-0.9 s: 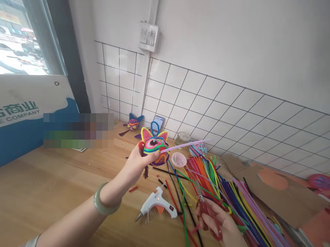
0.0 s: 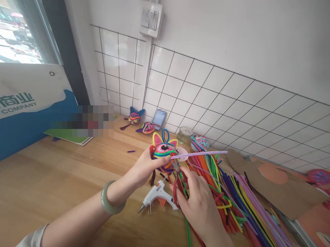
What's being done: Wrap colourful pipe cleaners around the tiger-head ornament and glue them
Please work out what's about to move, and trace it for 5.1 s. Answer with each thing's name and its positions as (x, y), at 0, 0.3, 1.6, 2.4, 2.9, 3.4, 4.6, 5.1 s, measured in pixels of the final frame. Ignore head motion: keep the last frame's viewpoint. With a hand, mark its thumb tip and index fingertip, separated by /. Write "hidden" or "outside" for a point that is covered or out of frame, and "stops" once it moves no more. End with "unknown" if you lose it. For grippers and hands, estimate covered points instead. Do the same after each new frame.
colourful tiger-head ornament: (165, 151) (165, 152) (170, 156) (170, 157) (168, 154) (171, 162) stops
lilac pipe cleaner: (199, 154) (200, 155) (214, 169) (211, 166) (187, 195) (187, 195) hidden hidden
red-handled scissors: (178, 180) (177, 181) (181, 185) (180, 185) (196, 179) hidden hidden hidden
left hand: (173, 157)/(175, 149) (174, 159)/(174, 150) (178, 166)/(177, 157) (178, 166)/(178, 158) (174, 163)/(173, 153) (178, 169)/(178, 160) (177, 168)/(176, 162) (175, 161)/(177, 159)
right hand: (176, 184)/(179, 168) (175, 185)/(178, 170) (177, 183)/(182, 174) (179, 180)/(180, 173) (195, 179)/(195, 172) (190, 174)/(191, 169) (181, 166)/(185, 168) (181, 165)/(185, 167)

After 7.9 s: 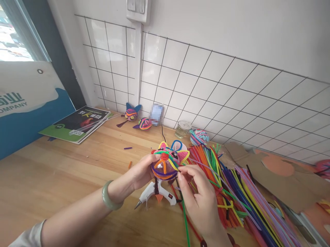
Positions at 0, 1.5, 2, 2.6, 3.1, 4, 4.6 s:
colourful tiger-head ornament: (167, 163) (163, 155) (163, 156) (168, 162) stops
lilac pipe cleaner: hidden (198, 214) (205, 186) (177, 172) (177, 172) (177, 168) (176, 168)
left hand: (163, 155)/(169, 159) (159, 150)/(163, 150) (160, 152)/(165, 152) (166, 159)/(171, 158) (169, 163)/(174, 159) (167, 160)/(174, 159) (160, 157)/(173, 159)
right hand: (181, 176)/(178, 172) (175, 183)/(178, 184) (211, 166)/(209, 167) (183, 180)/(177, 175) (183, 179)/(176, 173) (185, 183)/(174, 170) (184, 183)/(174, 169)

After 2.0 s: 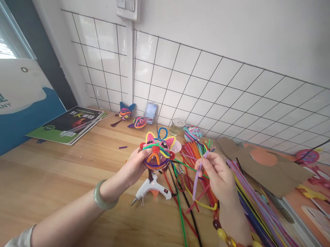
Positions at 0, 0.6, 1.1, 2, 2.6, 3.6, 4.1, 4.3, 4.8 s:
colourful tiger-head ornament: (157, 152) (161, 158) stops
lilac pipe cleaner: (196, 178) (170, 167) (170, 167) (170, 162) (169, 163) (169, 164) hidden hidden hidden
left hand: (154, 148)/(159, 148) (160, 155)/(165, 154) (162, 158)/(167, 155) (161, 156)/(167, 155) (153, 153)/(166, 155) (162, 159)/(168, 155) (163, 160)/(167, 152) (165, 161)/(170, 157) (164, 159)/(165, 151)
right hand: (202, 160)/(200, 161) (176, 174)/(170, 169) (176, 173)/(169, 168) (178, 176)/(167, 165) (177, 176)/(167, 164) (174, 176)/(166, 164) (173, 177)/(164, 164) stops

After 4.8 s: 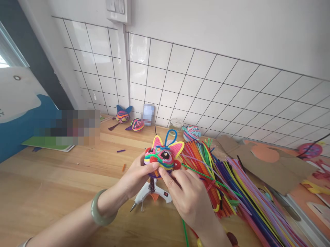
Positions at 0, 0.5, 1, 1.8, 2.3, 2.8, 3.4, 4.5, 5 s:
colourful tiger-head ornament: (160, 158) (155, 153) (148, 146) (152, 151) (156, 157) (157, 157) (156, 156) (152, 155) (153, 155)
left hand: (160, 162)/(162, 153) (157, 163)/(135, 131) (153, 155)/(126, 128) (155, 157)/(138, 133) (156, 155)/(145, 140) (156, 156)/(145, 143) (158, 158)/(143, 141) (159, 163)/(142, 138) (159, 163)/(142, 136)
right hand: (170, 180)/(160, 168) (168, 180)/(157, 168) (173, 170)/(172, 173) (169, 174)/(167, 171) (172, 172)/(165, 169) (173, 175)/(166, 168) (173, 174)/(167, 167) (172, 175)/(167, 167) (172, 175)/(169, 167)

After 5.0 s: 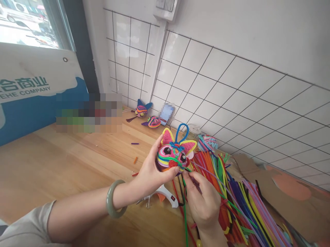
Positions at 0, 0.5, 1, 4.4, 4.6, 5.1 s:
colourful tiger-head ornament: (174, 156) (173, 156) (173, 157) (173, 158) (173, 158) (148, 139)
lilac pipe cleaner: (182, 173) (182, 171) (183, 171) (193, 185) (199, 192) (172, 166)
left hand: (181, 166)/(164, 135) (180, 166)/(162, 135) (179, 165)/(163, 136) (179, 172)/(156, 129) (180, 174)/(156, 127) (149, 142)/(137, 121)

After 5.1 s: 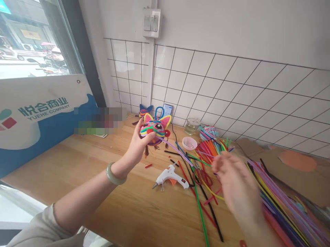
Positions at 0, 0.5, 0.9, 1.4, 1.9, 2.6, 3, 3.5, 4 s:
colourful tiger-head ornament: (154, 131) (140, 146) (142, 152) (144, 155) (144, 155) (146, 155) (146, 155) (139, 150) (133, 146)
lilac pipe cleaner: (176, 150) (146, 165) (139, 156) (142, 156) (140, 156) (139, 156) (141, 156) (197, 153) (196, 157)
left hand: (155, 131)/(142, 119) (139, 148)/(129, 135) (138, 149)/(134, 140) (140, 152)/(139, 145) (144, 155)/(136, 144) (144, 158)/(139, 142) (144, 156)/(137, 143) (135, 149)/(128, 140) (130, 147)/(121, 138)
right hand: (218, 162)/(211, 156) (157, 165)/(150, 157) (155, 164)/(147, 159) (157, 165)/(150, 161) (155, 168)/(146, 161) (159, 167)/(149, 161) (158, 167)/(148, 161) (182, 151)/(178, 151) (168, 180)/(176, 183)

